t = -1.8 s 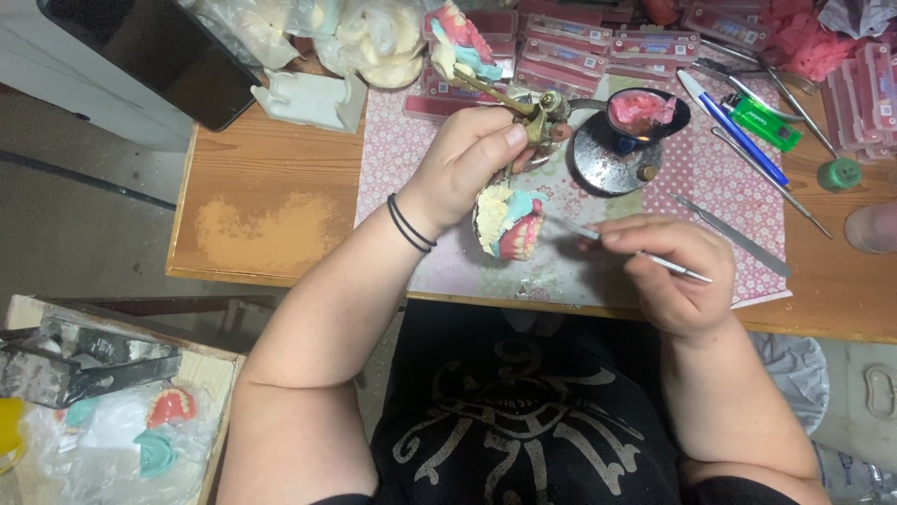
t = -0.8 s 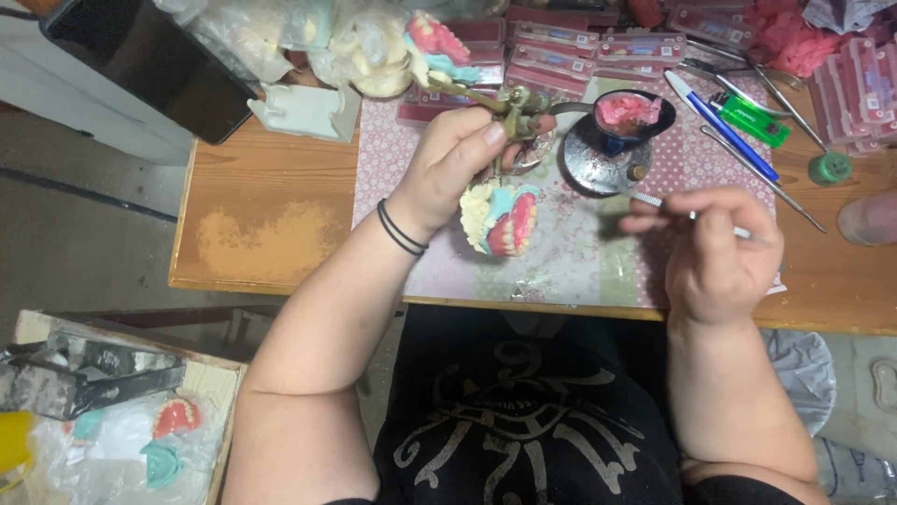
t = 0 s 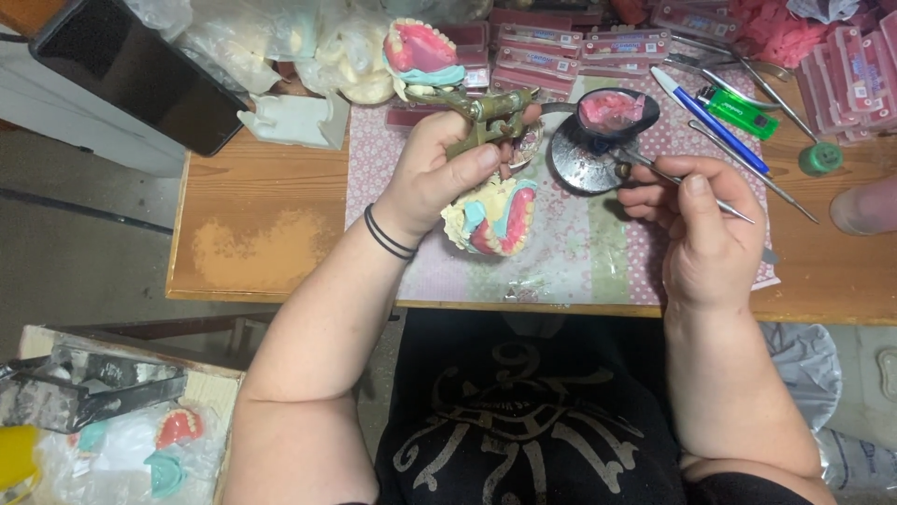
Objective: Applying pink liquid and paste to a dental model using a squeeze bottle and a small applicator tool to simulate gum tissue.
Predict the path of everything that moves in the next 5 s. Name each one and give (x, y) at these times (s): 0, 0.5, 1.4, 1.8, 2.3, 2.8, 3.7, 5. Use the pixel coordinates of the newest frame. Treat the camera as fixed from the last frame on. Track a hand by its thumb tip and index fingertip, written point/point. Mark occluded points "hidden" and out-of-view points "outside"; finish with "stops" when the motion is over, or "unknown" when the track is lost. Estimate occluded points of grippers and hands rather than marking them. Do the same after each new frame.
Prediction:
slim metal wax applicator: (681, 184) (684, 184) (683, 183) (680, 184) (680, 202) (604, 252) (605, 258) (615, 260)
left hand: (498, 153)/(518, 155) (496, 147)/(515, 152) (494, 144)/(516, 153) (495, 146)/(519, 150) (495, 144)/(521, 143) (503, 139)/(516, 154) (500, 131)/(518, 148) (487, 139)/(513, 153)
right hand: (688, 174)/(663, 166) (692, 174)/(669, 168) (690, 174)/(668, 168) (686, 175)/(666, 169) (679, 188)/(658, 186) (612, 267)/(585, 250) (608, 272)/(581, 260) (624, 272)/(599, 261)

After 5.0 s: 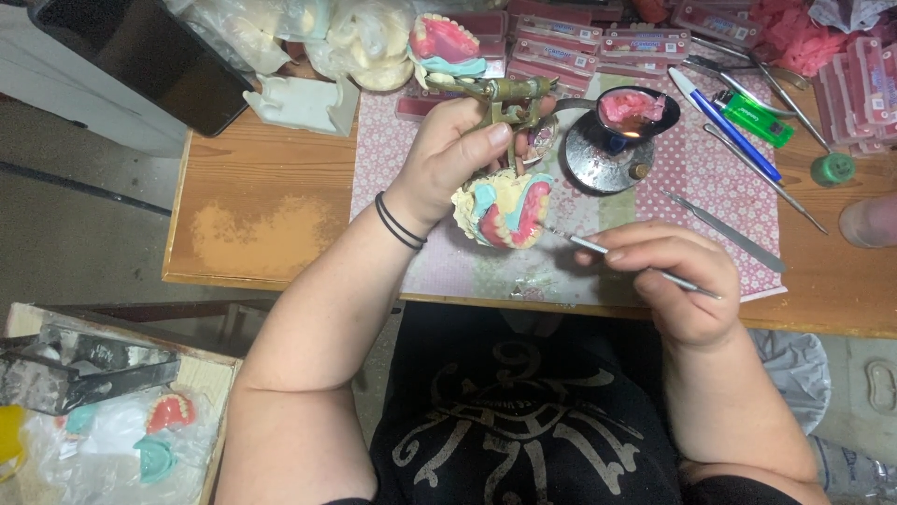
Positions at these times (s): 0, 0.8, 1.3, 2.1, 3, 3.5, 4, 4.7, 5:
slim metal wax applicator: (631, 262) (625, 259) (738, 160) (668, 234) (620, 260) (617, 270) (617, 265) (617, 247) (738, 161)
left hand: (509, 132)/(532, 148) (512, 130)/(524, 159) (498, 124)/(513, 159) (517, 138)/(518, 168) (511, 130)/(521, 166) (498, 124)/(501, 162) (493, 121)/(501, 161) (513, 133)/(523, 167) (512, 133)/(523, 163)
right hand: (639, 275)/(613, 263) (635, 273)/(608, 261) (765, 161)/(733, 143) (675, 237)/(644, 222) (631, 268)/(605, 257) (628, 284)/(602, 269) (631, 282)/(608, 264) (619, 258)/(599, 238) (761, 154)/(738, 150)

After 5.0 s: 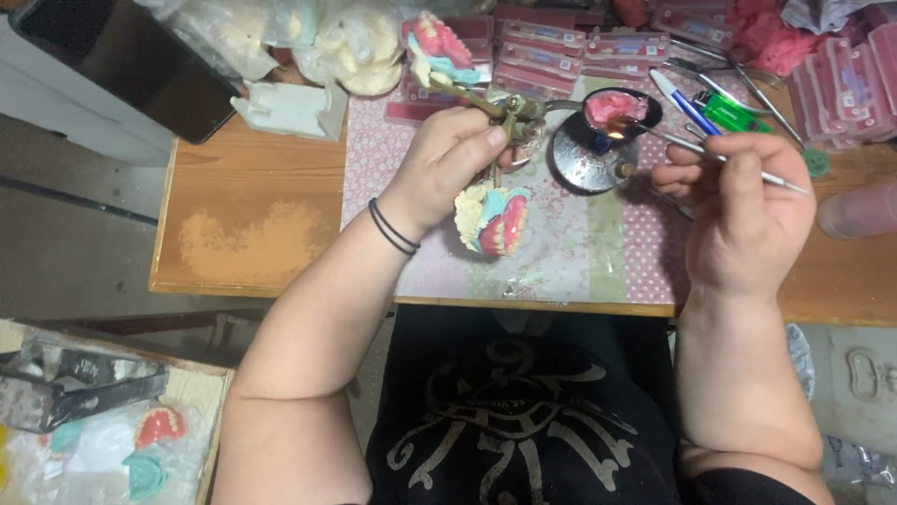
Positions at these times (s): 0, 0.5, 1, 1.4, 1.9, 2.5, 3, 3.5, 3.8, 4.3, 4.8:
brass articulator with dental models: (502, 129) (501, 130) (499, 133) (498, 134) (498, 131) (495, 129) (495, 129) (496, 129) (490, 124) (479, 120) (474, 112)
slim metal wax applicator: (718, 157) (715, 165) (603, 234) (599, 244) (596, 261) (593, 264) (599, 262) (600, 247) (596, 263) (602, 272) (729, 162)
left hand: (500, 134)/(512, 163) (501, 132)/(505, 167) (511, 141)/(502, 176) (505, 139)/(509, 170) (497, 136)/(506, 170) (490, 135)/(493, 166) (491, 134)/(489, 168) (492, 135)/(497, 167) (476, 129)/(486, 162) (460, 117)/(514, 92) (501, 135)/(509, 63)
right hand: (739, 149)/(717, 146) (739, 157)/(713, 153) (612, 244)/(595, 229) (604, 255)/(587, 238) (604, 276)/(584, 262) (603, 282)/(582, 263) (601, 277)/(585, 261) (606, 265)/(592, 248) (602, 284)/(588, 265) (614, 293)/(595, 273) (744, 155)/(728, 150)

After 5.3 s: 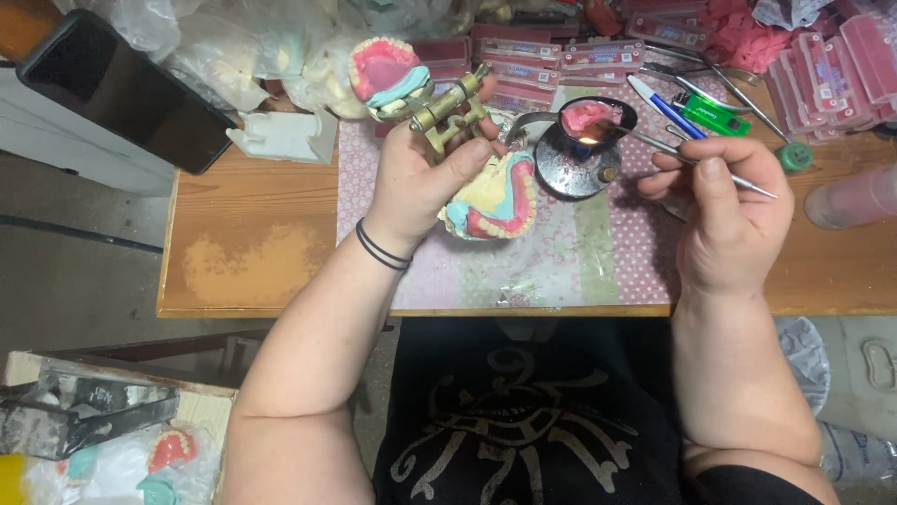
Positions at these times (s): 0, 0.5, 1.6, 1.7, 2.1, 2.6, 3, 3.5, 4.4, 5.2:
brass articulator with dental models: (454, 130) (453, 140) (455, 135) (458, 134) (462, 135) (459, 128) (461, 129) (465, 134) (472, 138) (466, 143)
slim metal wax applicator: (692, 161) (685, 203) (665, 186) (662, 184) (666, 183) (658, 159) (664, 230) (661, 199) (667, 209) (603, 277)
round metal alcohol burner: (576, 163) (576, 163) (576, 163) (576, 163) (576, 163) (577, 162) (579, 186) stops
left hand: (489, 148)/(488, 87) (491, 149)/(498, 136) (487, 139)/(497, 107) (488, 143)/(494, 97) (492, 145)/(498, 98) (488, 136)/(500, 125) (488, 138)/(501, 114) (494, 145)/(502, 102) (500, 154)/(505, 151) (497, 157)/(509, 131)
right hand: (704, 155)/(691, 152) (705, 207)/(681, 195) (661, 178)/(651, 171) (659, 177)/(648, 170) (666, 175)/(653, 168) (658, 151)/(646, 158) (678, 222)/(661, 225) (681, 198)/(668, 191) (671, 210)/(665, 196) (616, 289)/(587, 276)

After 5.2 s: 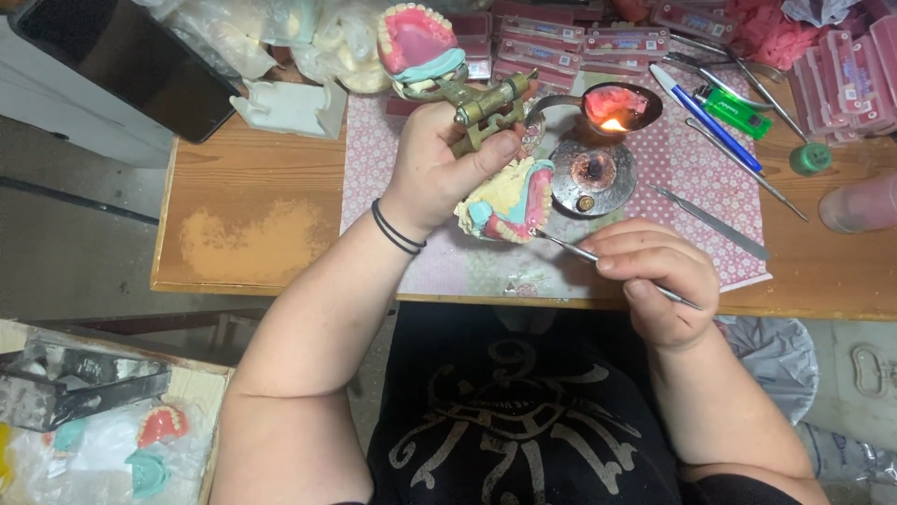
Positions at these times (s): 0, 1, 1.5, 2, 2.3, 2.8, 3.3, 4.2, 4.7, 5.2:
slim metal wax applicator: (618, 271) (621, 258) (631, 251) (658, 243) (724, 148) (699, 192) (608, 254) (605, 236) (600, 245) (606, 265)
left hand: (519, 140)/(532, 114) (516, 131)/(529, 91) (519, 133)/(535, 110) (519, 132)/(537, 105) (493, 124)/(487, 168) (498, 131)/(475, 169) (491, 126)/(485, 165) (503, 126)/(510, 163) (503, 125)/(513, 160) (479, 128)/(518, 134)
right hand: (631, 283)/(601, 269) (632, 274)/(606, 258) (638, 269)/(616, 254) (661, 256)/(640, 237) (746, 139)/(718, 132) (716, 182)/(684, 179) (612, 267)/(591, 251) (601, 247)/(584, 231) (594, 255)/(580, 242) (610, 284)/(592, 263)

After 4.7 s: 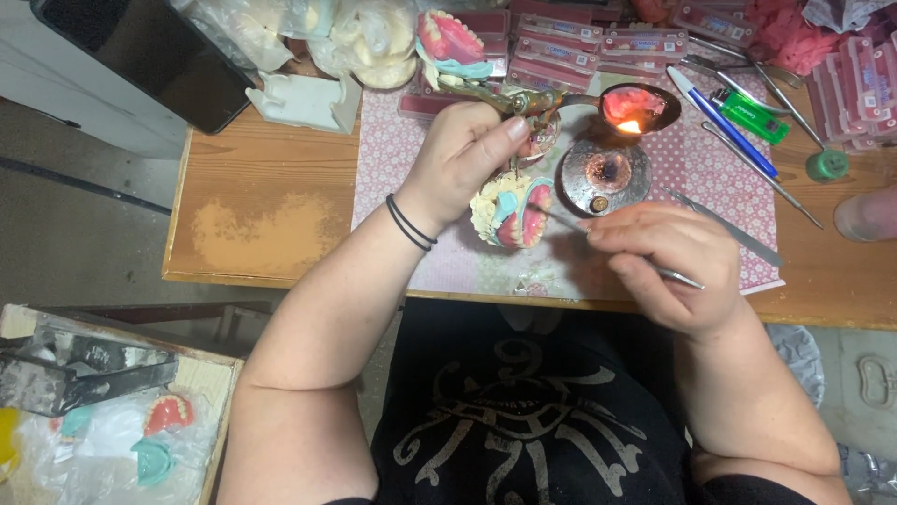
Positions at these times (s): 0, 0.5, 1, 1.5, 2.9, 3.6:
brass articulator with dental models: (514, 125) (509, 120) (483, 116) (480, 114) (493, 109) (489, 116)
slim metal wax applicator: (617, 247) (622, 268) (615, 272) (617, 268) (645, 254) (689, 196)
left hand: (523, 124)/(529, 159) (500, 127)/(537, 133) (467, 125)/(521, 82) (465, 127)/(523, 83) (479, 112)/(532, 74) (507, 135)/(530, 90)
right hand: (612, 258)/(597, 244) (627, 287)/(607, 265) (615, 296)/(602, 268) (620, 293)/(606, 270) (648, 268)/(626, 255) (713, 185)/(687, 187)

